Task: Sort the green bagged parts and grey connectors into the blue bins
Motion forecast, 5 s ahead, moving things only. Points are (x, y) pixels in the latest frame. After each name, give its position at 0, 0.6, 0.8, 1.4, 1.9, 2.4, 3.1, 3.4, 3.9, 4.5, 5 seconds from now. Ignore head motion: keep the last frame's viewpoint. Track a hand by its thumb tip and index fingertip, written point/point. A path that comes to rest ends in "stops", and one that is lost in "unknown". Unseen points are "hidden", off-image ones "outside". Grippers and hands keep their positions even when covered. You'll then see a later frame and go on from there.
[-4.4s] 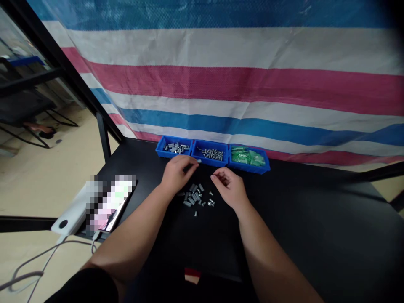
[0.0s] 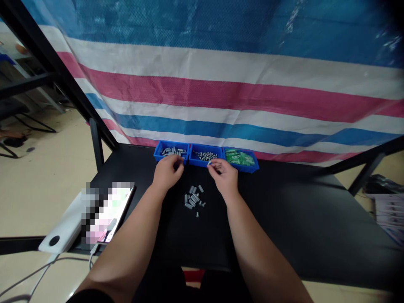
left hand: (181, 164)/(184, 162) (184, 172)/(187, 171) (184, 170)/(187, 169) (191, 192)/(195, 187) (181, 160)/(185, 155) (180, 166)/(186, 159) (185, 192)/(187, 189) (185, 204)/(186, 199) (187, 188)/(187, 185) (170, 155)/(173, 152) (197, 173)/(200, 170)
right hand: (208, 166)/(209, 162) (199, 197)/(198, 198) (200, 180)/(200, 179) (203, 188)/(202, 186) (197, 203)/(195, 199) (189, 198)/(188, 198) (210, 164)/(210, 164) (203, 182)/(200, 179) (203, 190)/(201, 188) (202, 187)/(202, 187) (200, 174)/(200, 170)

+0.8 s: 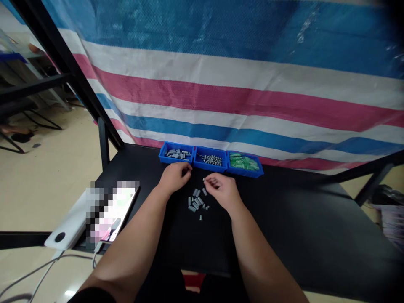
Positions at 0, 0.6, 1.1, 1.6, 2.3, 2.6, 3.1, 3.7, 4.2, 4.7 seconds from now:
left hand: (188, 172)/(192, 172) (195, 195)/(199, 190) (186, 162)/(191, 157) (185, 168)/(191, 161) (189, 194)/(191, 191) (189, 207)/(190, 201) (190, 190)/(190, 187) (175, 156)/(178, 154) (202, 176)/(205, 173) (182, 158)/(185, 155)
right hand: (205, 183)/(204, 182) (207, 191)/(206, 189) (201, 206)/(199, 201) (192, 200)/(191, 200) (215, 168)/(214, 167) (207, 185)/(204, 182) (207, 193)/(205, 191) (206, 190)/(206, 190) (205, 177)/(204, 173) (201, 192)/(199, 193)

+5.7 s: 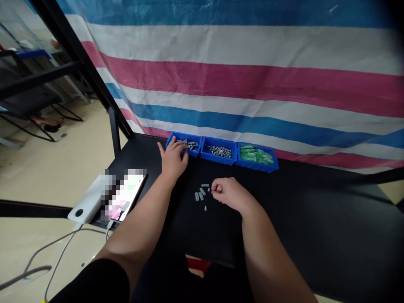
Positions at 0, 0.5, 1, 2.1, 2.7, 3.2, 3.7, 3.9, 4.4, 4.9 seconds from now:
left hand: (186, 152)/(190, 150) (201, 172)/(206, 172) (203, 183)/(209, 179) (183, 148)/(185, 148) (204, 176)/(208, 172) (188, 150)/(190, 146) (188, 154)/(191, 152) (189, 154)/(191, 152) (196, 178)/(200, 174) (195, 203)/(196, 198)
right hand: (214, 194)/(213, 195) (204, 189)/(201, 187) (209, 182)/(206, 180) (209, 178)/(204, 173) (210, 177)/(208, 173) (212, 172)/(213, 169) (220, 160)/(218, 156) (221, 157)/(222, 148) (218, 180)/(216, 176) (220, 160)/(218, 156)

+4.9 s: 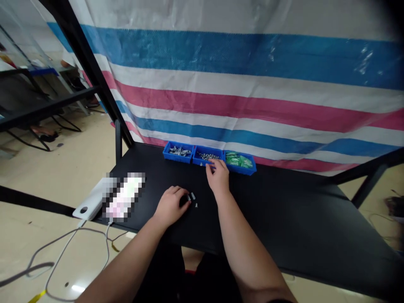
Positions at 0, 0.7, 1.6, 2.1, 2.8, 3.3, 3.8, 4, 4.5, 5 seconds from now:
small silver screw: (196, 205) (196, 205) (196, 205) (197, 196) hidden hidden hidden hidden hidden hidden
grey connector: (189, 199) (179, 154) hidden hidden hidden hidden hidden hidden hidden hidden
grey connector: (193, 196) (198, 189) (196, 163) hidden hidden hidden hidden hidden hidden hidden
left hand: (188, 201)/(188, 197) (184, 155)/(184, 154) (188, 181)/(192, 180) (192, 161)/(195, 159) (121, 221)/(112, 203) (129, 217)/(120, 203) (119, 224)/(106, 210) (120, 224)/(111, 211) (120, 224)/(113, 209) (120, 222)/(119, 208)
right hand: (208, 164)/(207, 160) (203, 191)/(198, 191) (194, 166)/(194, 166) (198, 195)/(199, 197) (209, 190)/(210, 191) stops

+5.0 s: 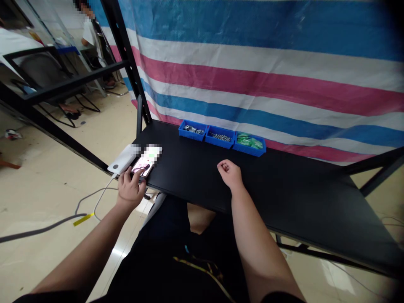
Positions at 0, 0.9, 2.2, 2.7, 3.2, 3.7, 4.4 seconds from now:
left hand: (144, 179)/(142, 169) (143, 181)/(135, 170) (146, 182)/(144, 169) (152, 174)/(147, 162) (153, 174)/(146, 159) (155, 167)/(147, 149) (163, 161)/(159, 142)
right hand: (219, 166)/(219, 167) (219, 166)/(219, 167) (219, 166)/(219, 167) (220, 165)/(219, 167) (220, 165)/(220, 167) (220, 165)/(220, 166) (244, 151)/(251, 144)

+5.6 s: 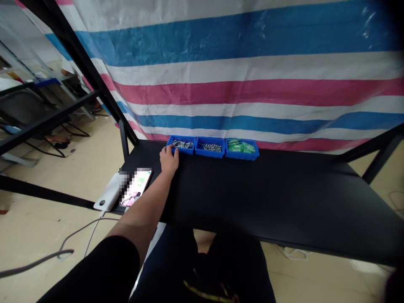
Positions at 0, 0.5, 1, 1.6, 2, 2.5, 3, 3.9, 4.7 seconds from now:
blue bin of grey connectors: (181, 145) (181, 145) (177, 152) (182, 169) (180, 170) (177, 167) (185, 167) (189, 166) (196, 171)
left hand: (177, 150)/(175, 147) (178, 151)/(175, 148) (177, 157)/(172, 159) (182, 182)/(177, 182) (170, 178)/(162, 173) (173, 178)/(162, 167) (183, 185)/(167, 164) (185, 186)/(177, 167) (190, 191)/(186, 170)

